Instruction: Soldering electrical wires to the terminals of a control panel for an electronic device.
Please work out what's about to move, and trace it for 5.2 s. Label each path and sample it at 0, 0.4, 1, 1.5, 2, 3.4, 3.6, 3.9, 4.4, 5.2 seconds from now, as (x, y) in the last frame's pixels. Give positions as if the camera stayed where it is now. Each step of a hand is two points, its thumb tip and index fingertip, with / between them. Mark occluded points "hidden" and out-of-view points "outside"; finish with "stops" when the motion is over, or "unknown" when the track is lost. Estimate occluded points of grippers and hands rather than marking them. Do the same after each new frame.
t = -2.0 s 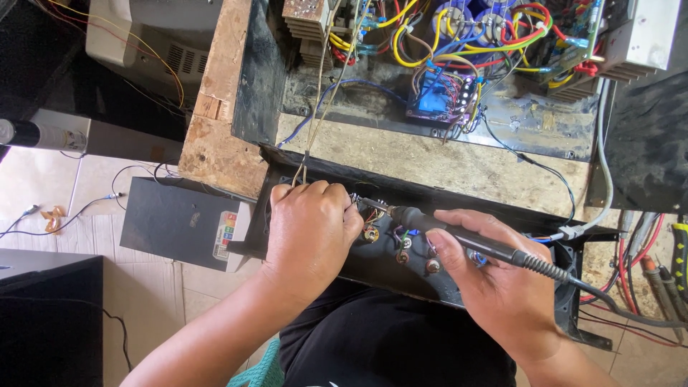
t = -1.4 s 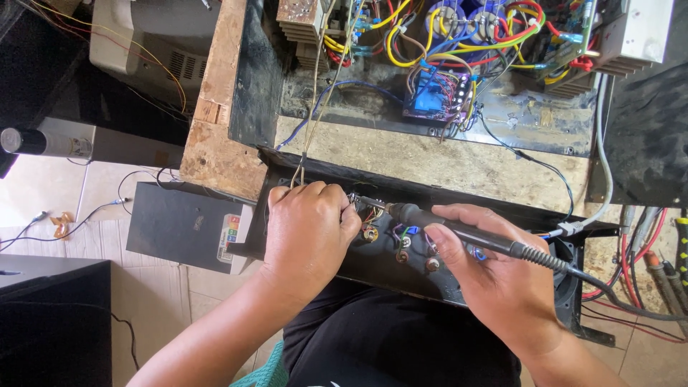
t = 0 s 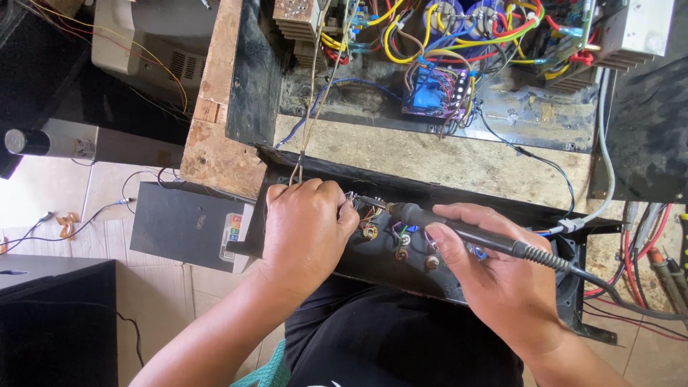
black soldering iron: (462, 230) (461, 230) (462, 229) (474, 229) (481, 231) hidden outside outside outside hidden
beige twin cable: (306, 138) (306, 138) (305, 137) (305, 136) (306, 134) (313, 121) (317, 111) (305, 77) (304, 77) (304, 124)
left hand: (344, 205)/(335, 215) (345, 207)/(335, 217) (345, 206)/(334, 217) (344, 206)/(334, 215) (342, 207)/(334, 216) (350, 206)/(338, 210) (336, 205)/(333, 206) (344, 187)/(344, 187) (339, 192)/(338, 193) (334, 218)/(345, 208)
right hand: (436, 232)/(439, 212) (434, 232)/(435, 211) (436, 231)/(440, 210) (443, 231)/(448, 210) (457, 230)/(460, 210) unknown

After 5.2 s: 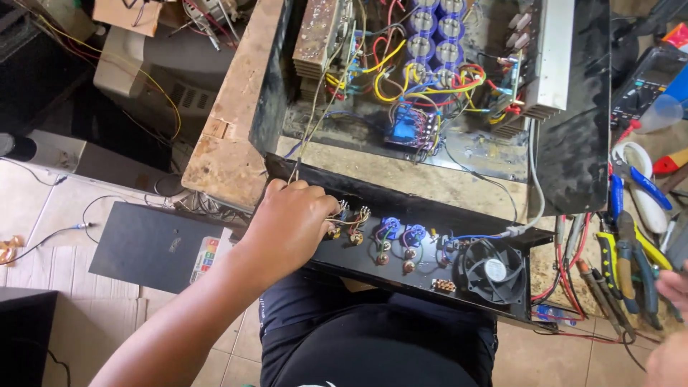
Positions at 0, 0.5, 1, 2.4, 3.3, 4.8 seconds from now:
blue wire: (326, 118) (326, 118) (326, 118) (326, 118) (345, 120) (372, 141)
beige twin cable: (306, 138) (305, 132) (300, 147) (298, 153) stops
left hand: (322, 222)/(332, 214) (339, 226)/(337, 220) (241, 209)/(239, 195) (306, 169)/(305, 148) (331, 119)/(326, 130) (384, 117)/(387, 119)
right hand: (687, 294)/(686, 267) (371, 262)/(373, 246) (329, 224)/(330, 212) (592, 264)/(597, 252) (601, 280)/(604, 267) (414, 302)/(418, 269)

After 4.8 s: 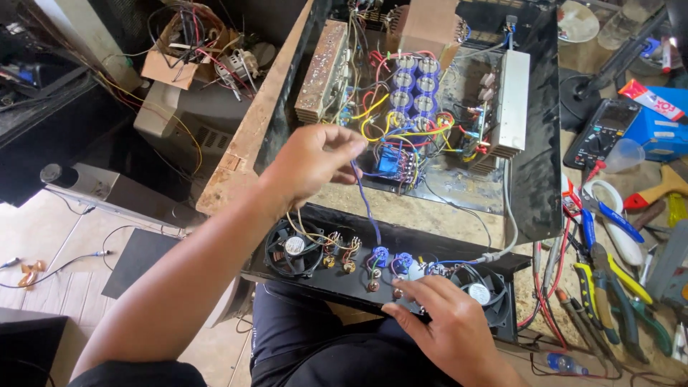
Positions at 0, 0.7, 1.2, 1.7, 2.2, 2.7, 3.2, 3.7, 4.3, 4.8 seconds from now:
blue wire: (354, 170) (379, 223) (361, 218) (345, 207) (330, 204) (327, 201) (335, 196) (335, 195) (329, 195) (323, 195)
left hand: (361, 150)/(366, 153) (395, 254)/(390, 242) (396, 269)/(406, 265) (404, 266)/(404, 260) (388, 242)/(385, 240) (378, 241)/(378, 238) (386, 237)/(387, 235) (387, 235)/(387, 233) (379, 240)/(379, 239) (365, 242)/(380, 237)
right hand: (387, 309)/(393, 280) (451, 289)/(448, 283) (435, 289)/(433, 269) (428, 273)/(435, 269) (438, 267)/(439, 254) (652, 373)/(630, 355) (476, 359)/(475, 375) (499, 349)/(486, 331) (482, 347)/(482, 338) (471, 348)/(477, 349)

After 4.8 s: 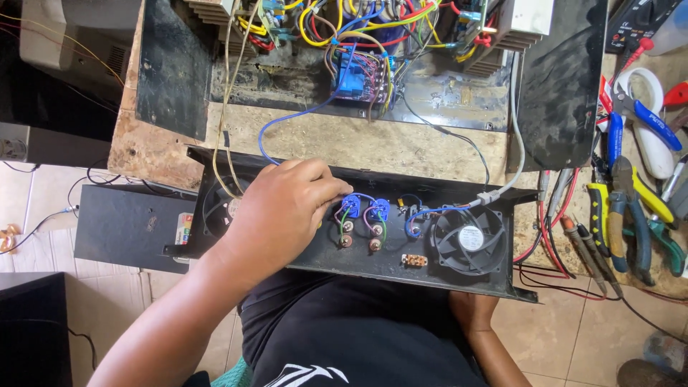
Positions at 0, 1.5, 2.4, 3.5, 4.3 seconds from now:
left hand: (327, 201)/(346, 192) (330, 193)/(341, 201) (328, 203)/(334, 208) (354, 199)/(351, 211) (152, 290)/(137, 294)
right hand: (461, 272)/(467, 273) (452, 280)/(459, 295) (450, 278)/(457, 297) (448, 280)/(458, 258) (431, 311)/(439, 290)

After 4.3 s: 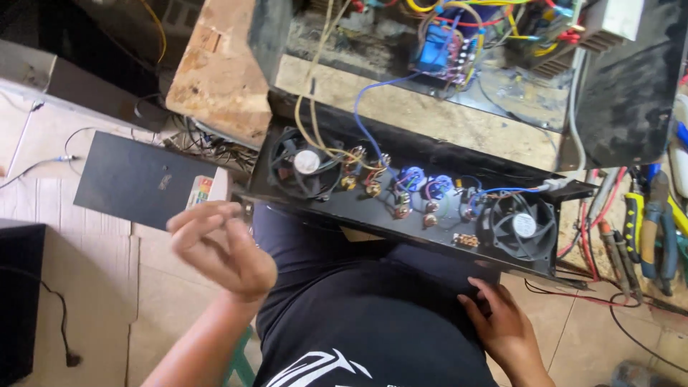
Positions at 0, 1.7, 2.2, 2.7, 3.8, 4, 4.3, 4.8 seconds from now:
black soldering iron: hidden hidden hidden outside (527, 193) (523, 191) stops
thin solder wire: hidden (414, 218) (406, 177) (410, 184) (395, 186) stops
left hand: (232, 220)/(223, 219) (397, 223)/(397, 224) (392, 183)/(394, 181) (395, 189)/(399, 175) (385, 186)/(379, 185) stops
right hand: (464, 297)/(469, 279) outside unknown

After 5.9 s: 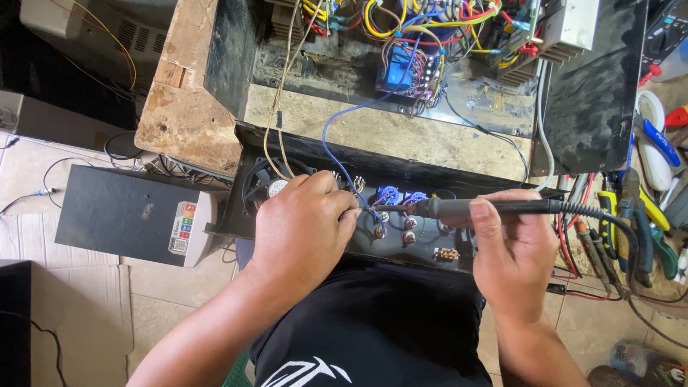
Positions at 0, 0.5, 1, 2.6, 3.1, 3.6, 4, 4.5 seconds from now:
black soldering iron: (484, 207) (481, 206) (483, 205) outside outside outside (669, 350) (604, 277)
thin solder wire: (363, 209) (363, 209) (363, 208) hidden hidden hidden (359, 268) (359, 268)
left hand: (355, 212)/(348, 212) (356, 213)/(348, 213) (356, 211)/(350, 211) (384, 261)/(391, 254) unknown
right hand: (480, 207)/(485, 207) (478, 205)/(482, 207) (476, 203)/(482, 205) (681, 318)/outside outside outside (662, 349)/(668, 334) (632, 294)/(631, 275)

